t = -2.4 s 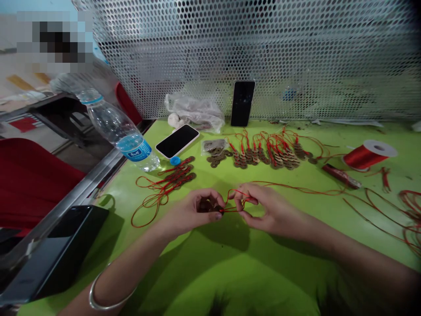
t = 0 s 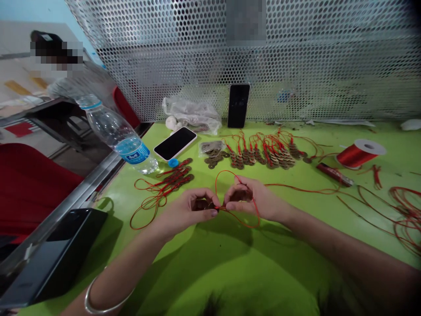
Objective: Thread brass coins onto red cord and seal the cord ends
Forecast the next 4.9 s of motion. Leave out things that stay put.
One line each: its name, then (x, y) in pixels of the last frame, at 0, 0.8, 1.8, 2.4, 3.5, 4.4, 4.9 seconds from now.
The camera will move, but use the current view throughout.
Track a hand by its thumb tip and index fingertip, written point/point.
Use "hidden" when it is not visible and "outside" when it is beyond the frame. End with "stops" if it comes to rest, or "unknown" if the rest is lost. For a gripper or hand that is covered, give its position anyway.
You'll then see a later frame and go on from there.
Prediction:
red cord strung with brass coins: (212, 205) (214, 208) (216, 211) (202, 195) (199, 193) (195, 193) (195, 196)
left hand: (224, 215)/(219, 209) (227, 219)/(227, 206) (230, 224)/(231, 216) (211, 203)/(210, 196) (206, 200)/(209, 190) (204, 199)/(207, 190) (204, 203)/(210, 188)
right hand: (225, 215)/(234, 199) (225, 215)/(233, 201) (228, 216)/(228, 198) (262, 184)/(268, 190) (257, 170)/(255, 171) (255, 165)/(263, 169) (243, 171)/(251, 170)

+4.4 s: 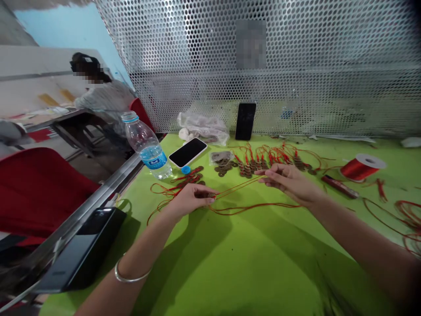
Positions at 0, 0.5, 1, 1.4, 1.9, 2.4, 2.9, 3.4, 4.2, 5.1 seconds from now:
red cord strung with brass coins: (209, 197) (209, 200) (219, 206) (219, 204) (219, 203) (219, 203) (220, 204) (219, 202) (216, 199) (215, 199)
brass coin: hidden hidden hidden hidden hidden (233, 166) (224, 182) (224, 183) (223, 186) (220, 192)
left hand: (217, 203)/(219, 195) (217, 206)/(222, 193) (229, 214)/(232, 210) (228, 210)/(230, 204) (227, 209)/(230, 203) (228, 211)/(230, 203) (230, 210)/(231, 205) (230, 207)/(231, 202) (225, 205)/(228, 199) (225, 204)/(227, 203)
right hand: (265, 173)/(272, 177) (254, 177)/(261, 177) (228, 200)/(223, 204) (228, 174)/(225, 173) (226, 172)/(227, 173) (230, 166)/(228, 169) (226, 184)/(225, 184) (225, 185)/(222, 178) (225, 187)/(218, 185) (222, 194)/(220, 192)

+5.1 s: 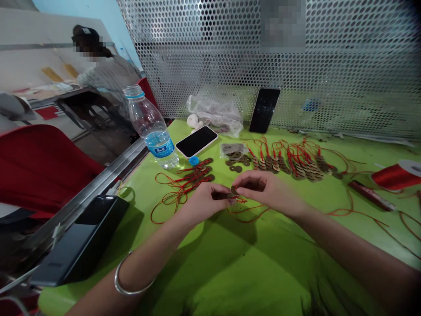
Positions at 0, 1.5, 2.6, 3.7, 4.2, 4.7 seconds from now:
red cord strung with brass coins: (228, 197) (234, 193) (231, 194) (231, 194) (226, 187) (228, 185)
left hand: (238, 203)/(240, 202) (244, 200)/(245, 187) (249, 201)/(246, 194) (247, 200)/(248, 190) (238, 189)/(237, 182) (237, 188)/(236, 180)
right hand: (237, 192)/(233, 189) (305, 159)/(303, 159) (261, 193)/(265, 190) (244, 194)/(246, 194) (257, 176)/(256, 159) (249, 184)/(244, 183)

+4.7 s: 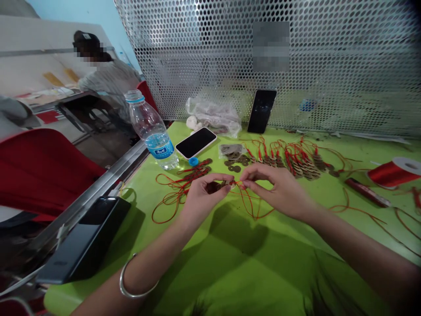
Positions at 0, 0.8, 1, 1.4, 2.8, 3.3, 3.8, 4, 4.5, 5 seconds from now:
red cord strung with brass coins: (226, 184) (229, 189) (231, 190) (223, 181) (219, 184) (217, 184) (213, 181) (213, 180) (212, 178) (218, 189)
left hand: (235, 187)/(234, 179) (239, 192)/(240, 183) (238, 193)/(239, 185) (229, 185)/(228, 176) (225, 187)/(225, 180) (227, 187)/(226, 183) (222, 183)/(221, 178) (221, 184)/(222, 177) (216, 181)/(217, 174) (222, 191)/(226, 190)
right hand: (246, 183)/(241, 182) (237, 198)/(227, 188) (230, 201)/(225, 198) (241, 181)/(236, 185) unknown

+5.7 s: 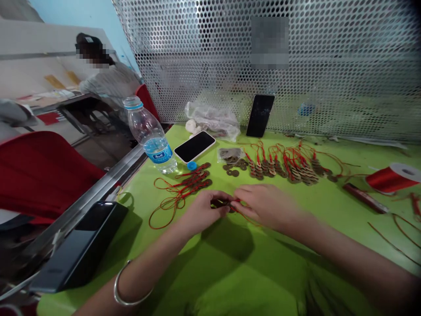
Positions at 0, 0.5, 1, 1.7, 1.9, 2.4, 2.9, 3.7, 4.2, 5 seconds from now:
red cord strung with brass coins: (223, 204) (221, 200) (220, 202) (221, 204) (221, 202) (227, 204) (223, 206) (221, 207) (230, 208) (236, 218)
brass coin: hidden hidden hidden hidden hidden hidden (234, 170) (254, 176) (250, 198) (245, 212)
left hand: (229, 210)/(238, 205) (224, 202)/(233, 197) (226, 205)/(234, 202) (215, 202)/(223, 203) (214, 197)/(219, 197) (234, 194)/(230, 200) (227, 187)/(226, 190) (220, 180)/(219, 182) (231, 191)/(228, 193) (245, 210)/(243, 217)
right hand: (234, 203)/(240, 205) (236, 195)/(239, 198) (231, 200)/(236, 201) (239, 189)/(242, 191) (245, 182)/(247, 184) (236, 188)/(239, 190) (234, 174)/(231, 170) (257, 176)/(255, 178) (250, 199)/(249, 197) (248, 212)/(248, 209)

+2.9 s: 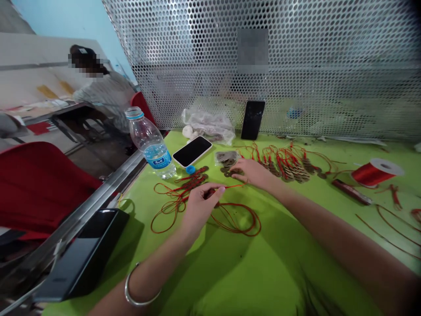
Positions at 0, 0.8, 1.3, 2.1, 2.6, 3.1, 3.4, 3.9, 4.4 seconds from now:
red cord strung with brass coins: (222, 207) (221, 207) (230, 208) (236, 217) (235, 211) (236, 212) stops
brass coin: (232, 172) (250, 177) (247, 198) (244, 211) (245, 193) stops
left hand: (226, 189)/(225, 191) (219, 182)/(218, 184) (229, 192)/(227, 194) (243, 209)/(242, 216) (228, 197)/(229, 200) (231, 202)/(230, 208) (232, 207)/(229, 211) (233, 207)/(231, 213) (237, 211)/(235, 219)
right hand: (232, 176)/(229, 173) (253, 177)/(251, 179) (247, 198)/(247, 197) (246, 211)/(246, 208) (248, 194)/(251, 196) (248, 194)/(252, 196) (248, 196)/(252, 197) stops

